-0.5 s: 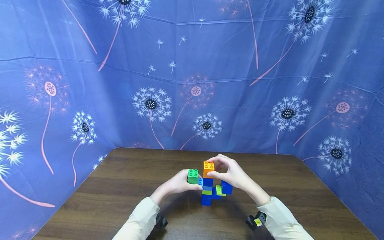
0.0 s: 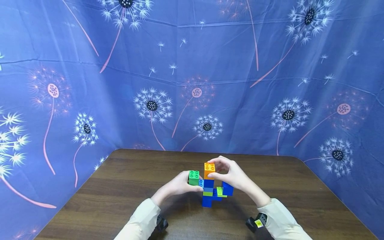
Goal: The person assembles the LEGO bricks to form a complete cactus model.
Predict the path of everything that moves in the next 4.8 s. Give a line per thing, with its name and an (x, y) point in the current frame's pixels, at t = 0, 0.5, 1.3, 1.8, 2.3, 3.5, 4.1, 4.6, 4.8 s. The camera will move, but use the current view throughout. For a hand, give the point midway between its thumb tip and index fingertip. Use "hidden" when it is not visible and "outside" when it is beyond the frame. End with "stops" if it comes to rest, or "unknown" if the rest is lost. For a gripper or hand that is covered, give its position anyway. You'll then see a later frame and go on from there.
left hand: (206, 187) (204, 187) (202, 186) (202, 185) (202, 180) (200, 173) (199, 176) (199, 178) (199, 180)
right hand: (212, 170) (212, 171) (213, 171) (222, 175) (227, 182) (226, 184) (225, 185) stops

